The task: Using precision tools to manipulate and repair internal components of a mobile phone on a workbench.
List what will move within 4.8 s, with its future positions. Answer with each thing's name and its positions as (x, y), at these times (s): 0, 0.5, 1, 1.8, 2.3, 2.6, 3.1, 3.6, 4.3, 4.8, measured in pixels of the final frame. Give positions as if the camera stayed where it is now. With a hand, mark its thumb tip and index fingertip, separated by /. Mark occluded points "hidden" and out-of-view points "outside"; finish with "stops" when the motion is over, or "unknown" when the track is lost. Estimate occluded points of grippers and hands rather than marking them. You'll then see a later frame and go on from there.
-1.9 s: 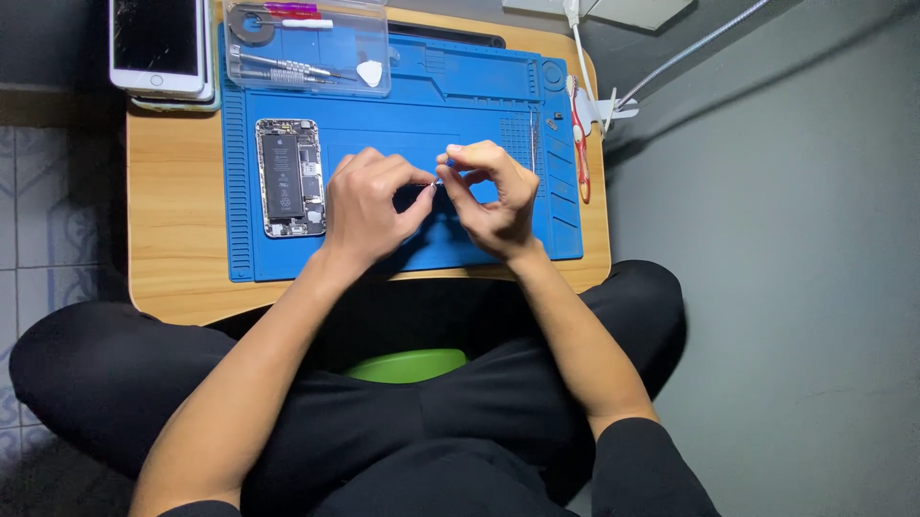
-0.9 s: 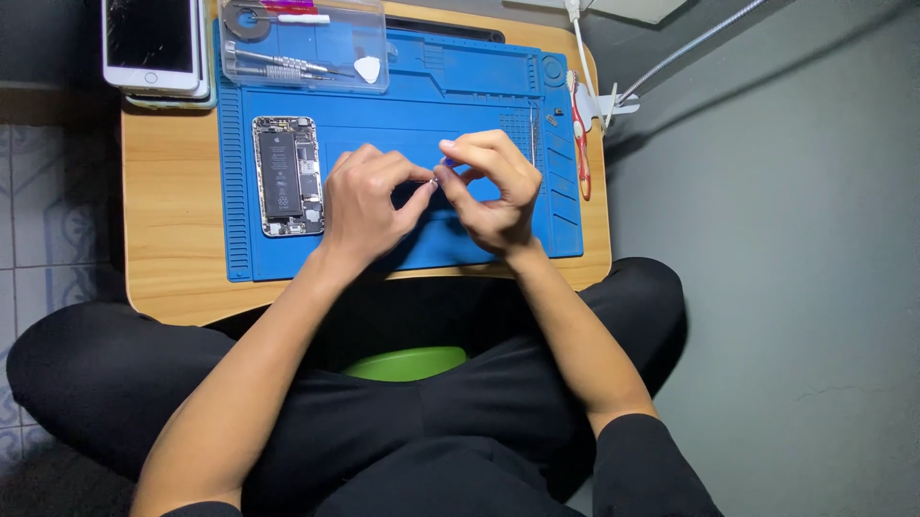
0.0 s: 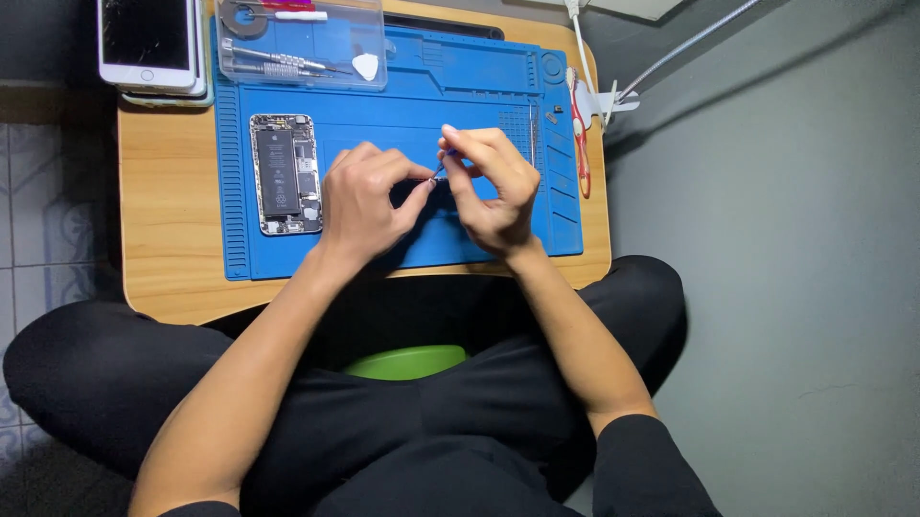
blue precision screwdriver: (446, 162) (442, 167) (442, 162) (443, 163) (448, 162) (487, 140) (501, 134) (463, 158) (469, 153) (472, 134)
left hand: (428, 179)/(426, 178) (428, 179)/(426, 179) (427, 179)/(425, 178) (428, 179)/(424, 178) (431, 178)/(426, 179) (428, 172)/(428, 169) (427, 237)/(424, 160) (439, 196)/(433, 170) (434, 183)/(433, 187) (434, 182)/(425, 185)
right hand: (444, 153)/(437, 131) (439, 160)/(436, 142) (435, 159)/(435, 132) (436, 162)/(434, 133) (442, 162)/(449, 131) (485, 140)/(508, 100) (499, 129)/(524, 91) (463, 151)/(481, 110) (471, 144)/(495, 107) (483, 130)/(490, 134)

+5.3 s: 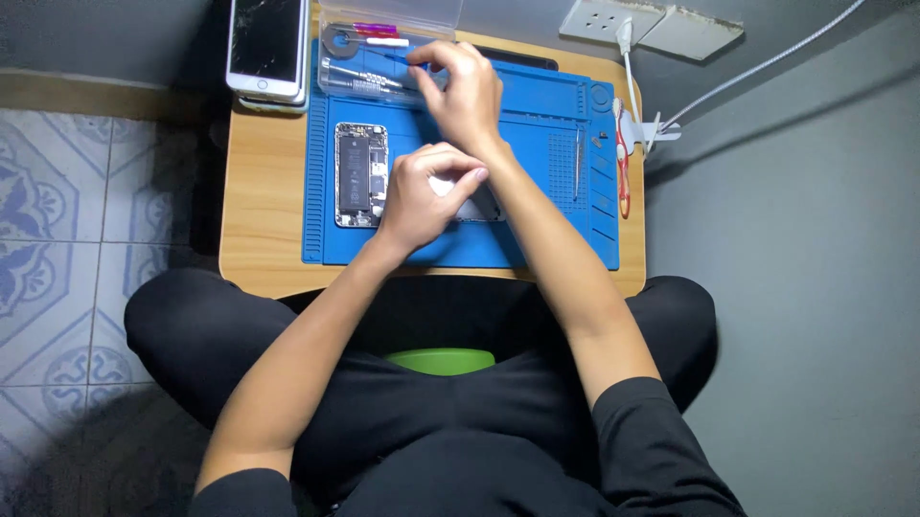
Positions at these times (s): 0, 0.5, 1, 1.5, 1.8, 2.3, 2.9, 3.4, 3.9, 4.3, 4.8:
blue precision screwdriver: (407, 63) (386, 61) (366, 58) stops
metal tweezers: (578, 164) (578, 164) (582, 157) (586, 150) (574, 149) (588, 152) (566, 161) (559, 161) (554, 164) (557, 162) (611, 106)
left hand: (485, 169)/(483, 172) (485, 169)/(483, 171) (488, 182)/(486, 176) (487, 172)/(486, 173) (485, 169)/(485, 174) (487, 185)/(486, 178) (491, 190)/(490, 183) (493, 192)/(493, 187) (490, 192)/(493, 190) (493, 191)/(494, 179) (482, 206)/(473, 179)
right hand: (415, 68)/(410, 61) (399, 66)/(390, 65) (577, 135)/(586, 123) (581, 143)/(568, 136) (558, 151)/(556, 136) (563, 151)/(539, 156) (537, 162)/(522, 174) (530, 161)/(514, 180) (522, 165)/(510, 186) (526, 164)/(511, 181) (592, 99)/(583, 112)

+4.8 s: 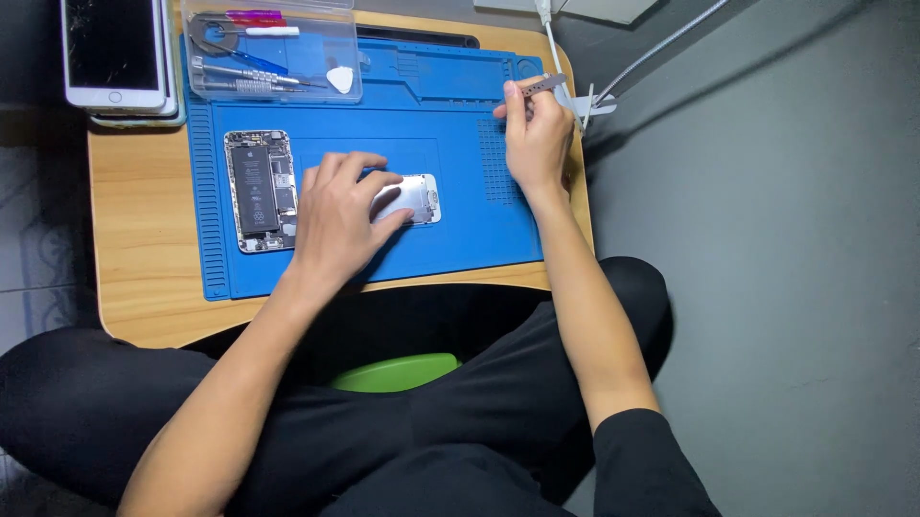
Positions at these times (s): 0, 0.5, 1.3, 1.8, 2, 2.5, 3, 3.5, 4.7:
metal tweezers: (529, 92) (507, 91) (505, 89) (500, 81) (500, 80) (500, 81) (499, 82) (531, 84) (515, 141)
left hand: (409, 213)/(395, 184) (409, 225)/(394, 178) (409, 224)/(395, 180) (408, 224)/(396, 182) (408, 223)/(396, 183) (409, 224)/(396, 183) (408, 224)/(396, 181) (403, 226)/(376, 168) (397, 226)/(382, 178)
right hand: (511, 84)/(506, 98) (490, 87)/(484, 109) (492, 81)/(490, 103) (485, 79)/(483, 97) (487, 79)/(483, 99) (486, 79)/(483, 102) (485, 79)/(483, 98) (515, 79)/(510, 95) (512, 147)/(515, 130)

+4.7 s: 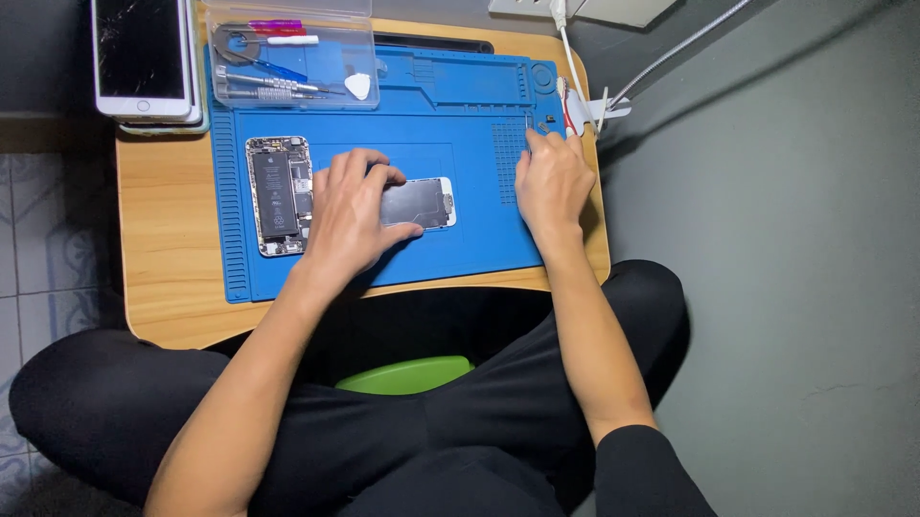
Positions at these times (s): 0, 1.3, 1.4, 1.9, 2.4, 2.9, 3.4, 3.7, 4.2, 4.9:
blue precision screwdriver: (270, 68) (270, 68) (270, 68) (270, 68) (298, 60) (326, 53) (469, 141) (463, 149) (473, 146) (453, 168)
left hand: (411, 232)/(397, 184) (430, 188)/(422, 184) (433, 189)/(421, 186) (440, 192)/(425, 191) (432, 198)/(417, 195) (436, 194)/(422, 195) (436, 188)/(422, 187) (435, 184)/(417, 185) stops
right hand: (525, 153)/(528, 136) (445, 196)/(447, 194) (444, 197)/(448, 195) (399, 106)/(388, 105) (286, 63)/(310, 81) (320, 54)/(321, 51) (468, 140)/(479, 108) (459, 147)/(467, 138) (465, 149)/(484, 121) (438, 179)/(463, 148)

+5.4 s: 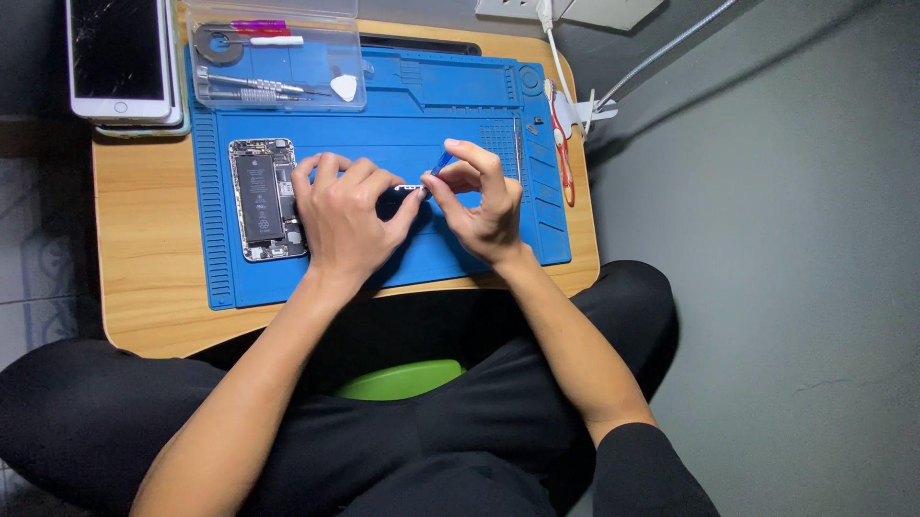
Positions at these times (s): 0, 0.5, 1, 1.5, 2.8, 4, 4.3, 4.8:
blue precision screwdriver: (437, 169) (435, 173) (434, 173) (431, 171) (431, 174) (436, 169) (446, 165) (482, 147)
left hand: (416, 187)/(397, 191) (416, 188)/(397, 191) (418, 187)/(399, 190) (417, 187)/(398, 189) (415, 187)/(399, 190) (416, 188)/(400, 190) (415, 191)/(398, 189) (414, 199)/(401, 162)
right hand: (425, 175)/(446, 144) (428, 170)/(440, 154) (424, 169)/(424, 154) (421, 170)/(423, 156) (424, 172)/(421, 149) (433, 169)/(434, 136) (446, 165)/(452, 130) (484, 140)/(509, 102)

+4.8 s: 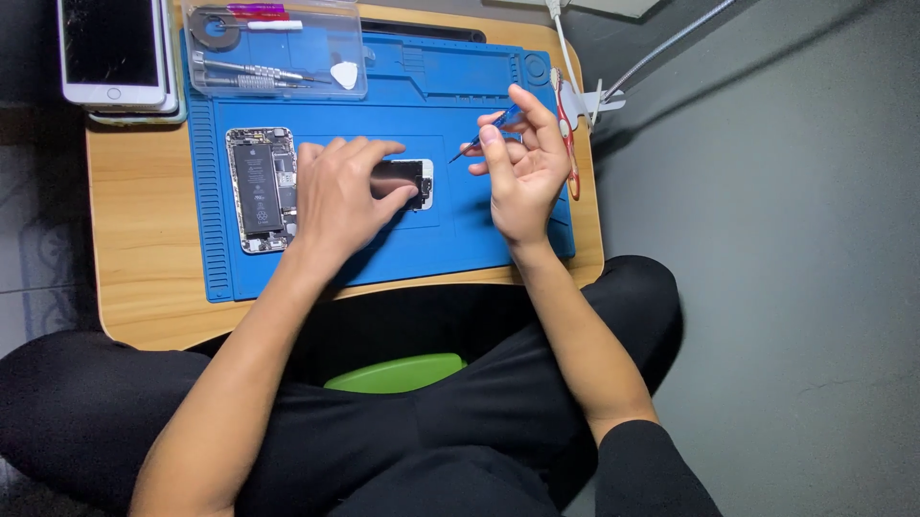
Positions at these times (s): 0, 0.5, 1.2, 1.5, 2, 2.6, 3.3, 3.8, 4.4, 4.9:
blue precision screwdriver: (484, 136) (477, 139) (456, 152) (453, 132) (280, 44) (256, 51) stops
metal tweezers: (519, 141) (519, 141) (519, 141) (519, 141) (519, 141) (519, 141) (519, 141) (513, 145) (474, 158) (490, 147)
left hand: (415, 190)/(401, 151) (419, 192)/(397, 162) (425, 183)/(426, 181) (415, 186)/(415, 189) (391, 172)/(384, 182) (392, 170)/(389, 174) (396, 178)/(400, 183) (400, 180)/(401, 188) (405, 182)/(400, 190) (409, 185)/(403, 194)
right hand: (488, 128)/(513, 89) (478, 135)/(499, 98) (455, 147)/(476, 111) (461, 129)/(475, 115) (304, 49)/(288, 46) (332, 64)/(326, 52) (512, 139)/(515, 125) (514, 146)/(494, 145) (482, 157)/(472, 145) (479, 138)/(477, 141)

